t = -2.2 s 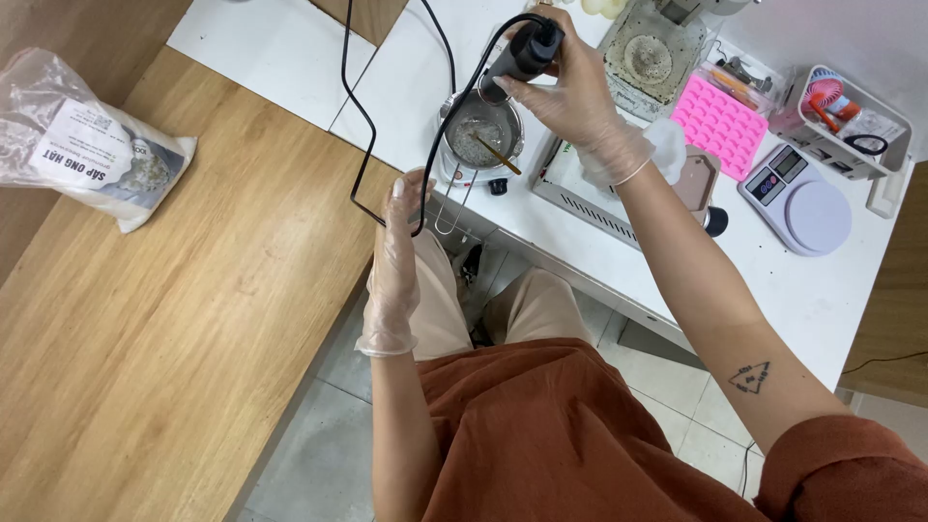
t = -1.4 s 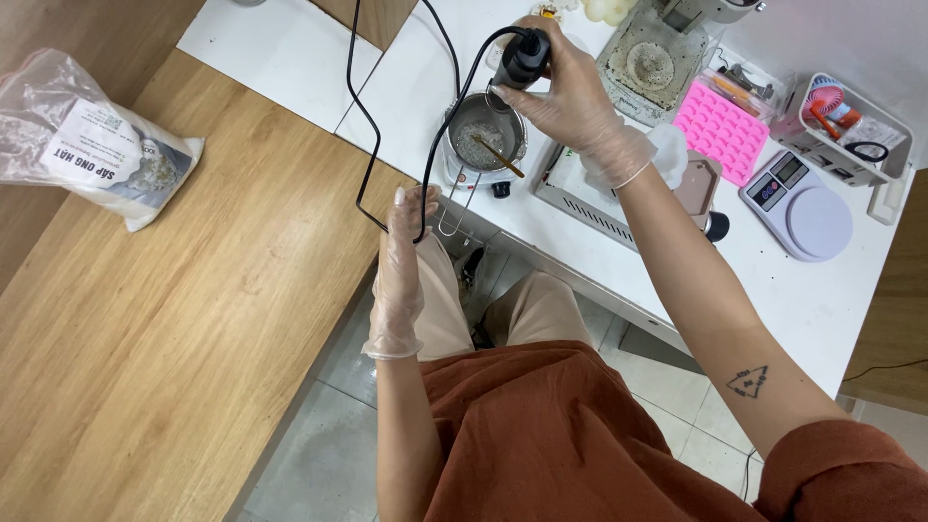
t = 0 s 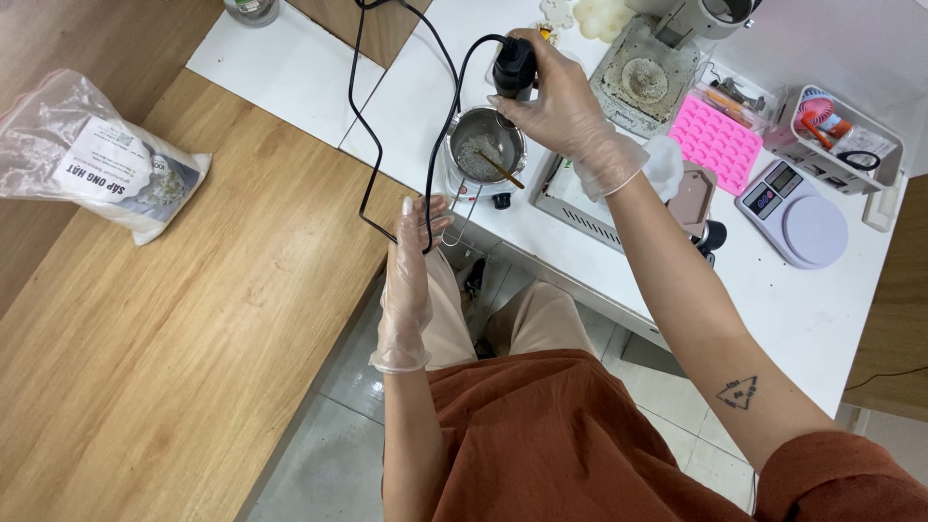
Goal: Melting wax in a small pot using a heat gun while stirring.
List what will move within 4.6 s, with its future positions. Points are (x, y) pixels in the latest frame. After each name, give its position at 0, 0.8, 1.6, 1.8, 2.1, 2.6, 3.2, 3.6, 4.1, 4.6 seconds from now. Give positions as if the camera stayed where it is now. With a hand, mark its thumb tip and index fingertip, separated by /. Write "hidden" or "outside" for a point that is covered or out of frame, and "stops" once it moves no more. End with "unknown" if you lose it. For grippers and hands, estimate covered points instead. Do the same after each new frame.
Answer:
black heat gun with red nozzle: (513, 75) (509, 79) (498, 80) (492, 82) (491, 80) (488, 79) (485, 80) (486, 80) (489, 75) (497, 75)
right hand: (495, 102)/(508, 42) (493, 105)/(505, 45) (485, 108)/(496, 48) (481, 110)/(486, 55) (478, 105)/(483, 54) (475, 105)/(479, 51) (473, 105)/(472, 53) (476, 109)/(478, 53) (479, 103)/(479, 50) (482, 103)/(491, 44)

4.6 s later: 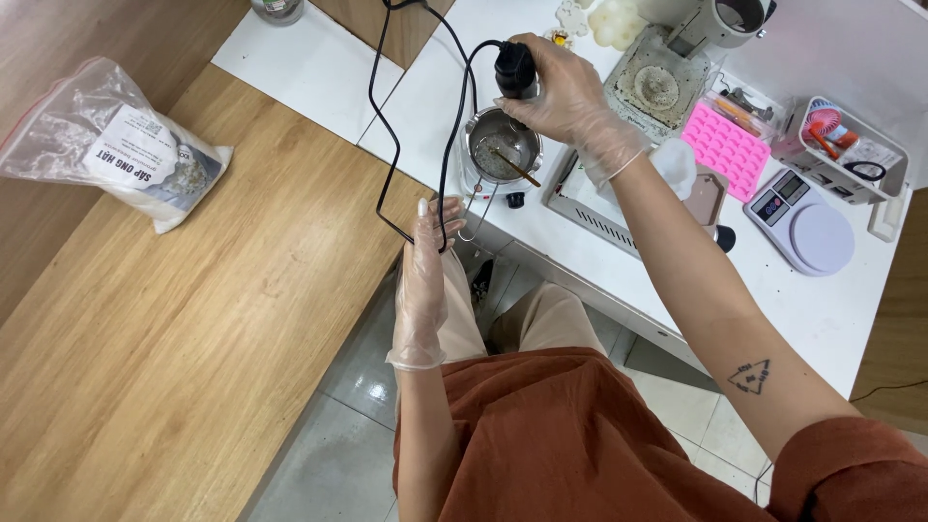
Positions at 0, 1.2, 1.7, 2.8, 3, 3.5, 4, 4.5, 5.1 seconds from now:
black heat gun with red nozzle: (516, 77) (512, 94) stops

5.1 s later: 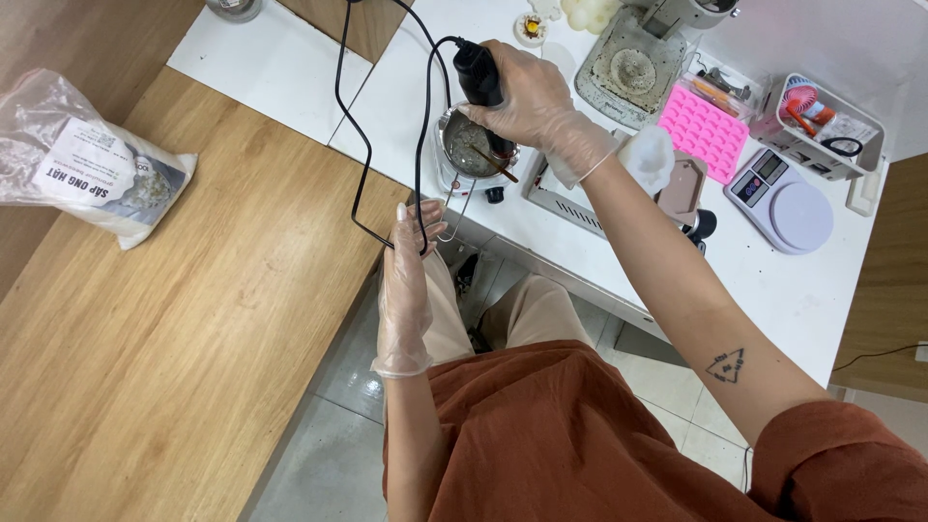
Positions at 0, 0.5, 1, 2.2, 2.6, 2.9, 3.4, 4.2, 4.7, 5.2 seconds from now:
black heat gun with red nozzle: (483, 90) (482, 89) (495, 80) (527, 90) (551, 108) (551, 129) (547, 143) (543, 143) stops
left hand: (396, 212)/(437, 205) (396, 214)/(436, 207) (400, 213)/(440, 207) (394, 214)/(427, 198) (416, 188)/(455, 176) (434, 184)/(457, 137) (407, 203)/(431, 154) (438, 198)/(445, 187) stops
right hand: (463, 111)/(479, 52) (463, 112)/(477, 53) (475, 104)/(491, 44) (502, 105)/(529, 60) (532, 114)/(567, 87) (544, 128)/(584, 122) (547, 139)/(587, 137) (555, 142)/(589, 141) (547, 140)/(576, 136) (544, 136)/(573, 128)

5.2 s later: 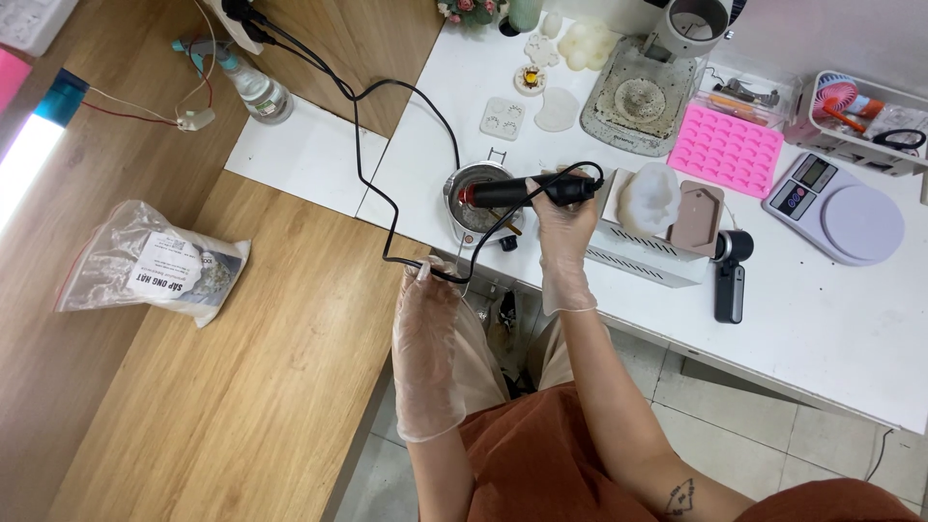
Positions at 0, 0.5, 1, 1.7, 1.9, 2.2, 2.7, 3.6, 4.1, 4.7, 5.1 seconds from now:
black heat gun with red nozzle: (526, 191) (526, 186) (524, 182) (515, 165) (511, 162) (507, 155) (508, 157) (517, 161) (511, 158) (510, 155) (502, 157)
left hand: (416, 278)/(424, 263) (411, 278)/(425, 264) (405, 278)/(417, 264) (403, 257)/(414, 246) (404, 249)/(414, 240) (406, 244)/(414, 233) (405, 250)/(415, 240) (411, 236)/(417, 234) (407, 248)/(419, 236) (409, 253)/(400, 229) (419, 249)/(398, 225)
right hand: (532, 186)/(562, 173) (528, 179)/(555, 164) (520, 176)/(546, 159) (513, 154)/(537, 134) (508, 146)/(531, 129) (502, 139)/(522, 126) (502, 138)/(523, 125) (513, 138)/(532, 120) (508, 134)/(526, 115) (499, 133)/(517, 118) (490, 140)/(509, 119)

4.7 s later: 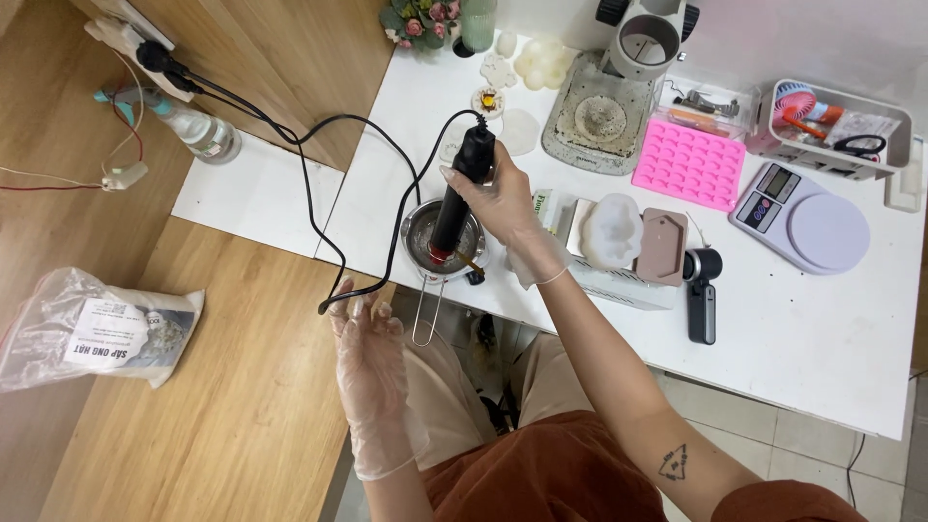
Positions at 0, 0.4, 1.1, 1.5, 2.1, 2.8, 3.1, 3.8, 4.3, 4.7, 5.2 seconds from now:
black heat gun with red nozzle: (461, 193) (453, 196) (439, 196) (453, 180) (458, 187) (463, 182) (459, 182) (447, 192) (440, 193) (437, 195) (447, 189)
gold stirring spoon: (467, 260) (467, 260) (467, 260) (467, 260) hidden hidden (436, 248) stops
left hand: (354, 315)/(346, 283) (367, 306)/(344, 278) (357, 310)/(335, 282) (419, 283)/(400, 264) (452, 248)/(415, 254) (454, 242)/(416, 246) (424, 255)/(388, 255) (371, 256)/(342, 246) (338, 272)/(312, 258) (332, 277)/(309, 263) (334, 291)/(308, 272)
right hand: (447, 173)/(466, 153) (437, 180)/(458, 155) (420, 186)/(443, 159) (430, 173)/(453, 141) (437, 181)/(460, 145) (442, 176)/(465, 146) (437, 178)/(462, 148) (422, 185)/(447, 154) (413, 192)/(440, 147) (409, 199)/(435, 152) (425, 197)/(453, 144)

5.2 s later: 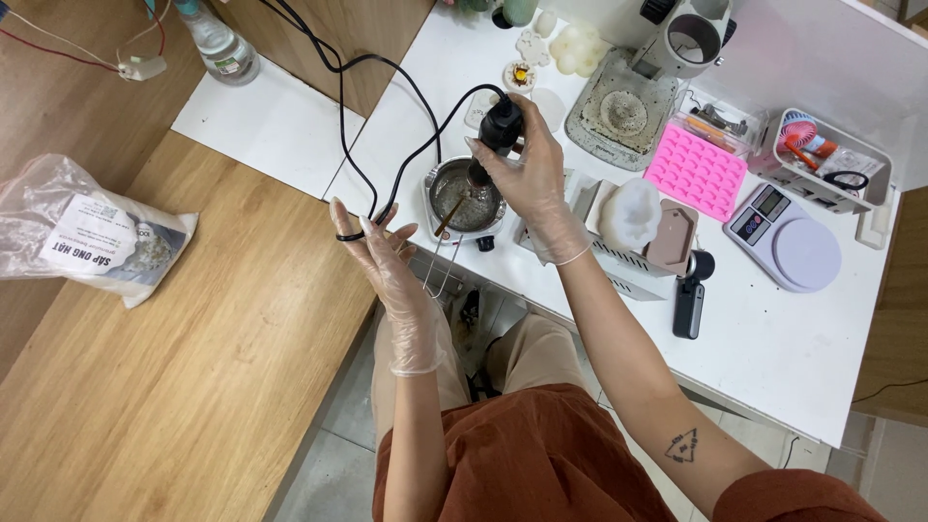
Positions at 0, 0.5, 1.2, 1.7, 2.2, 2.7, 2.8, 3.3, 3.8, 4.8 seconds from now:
black heat gun with red nozzle: (493, 141) (501, 162) (301, 328) (259, 330) (262, 334) (265, 341) (269, 341) (272, 341) (279, 349) (288, 374)
left hand: (367, 222)/(334, 203) (374, 234)/(340, 209) (326, 323)/(334, 318) (277, 347)/(254, 332) (284, 343)/(238, 332) (298, 368)/(233, 355) (302, 367)/(238, 356) (306, 368)/(240, 359) (321, 393)/(249, 394) (394, 389)/(359, 354)
right hand: (471, 145)/(508, 97) (484, 162)/(515, 113) (385, 428)/(359, 400) (504, 349)/(495, 323) (475, 257)/(456, 246) (474, 249)/(459, 239) (475, 249)/(458, 239) (492, 250)/(466, 241) (493, 236)/(473, 241) (502, 247)/(507, 247)

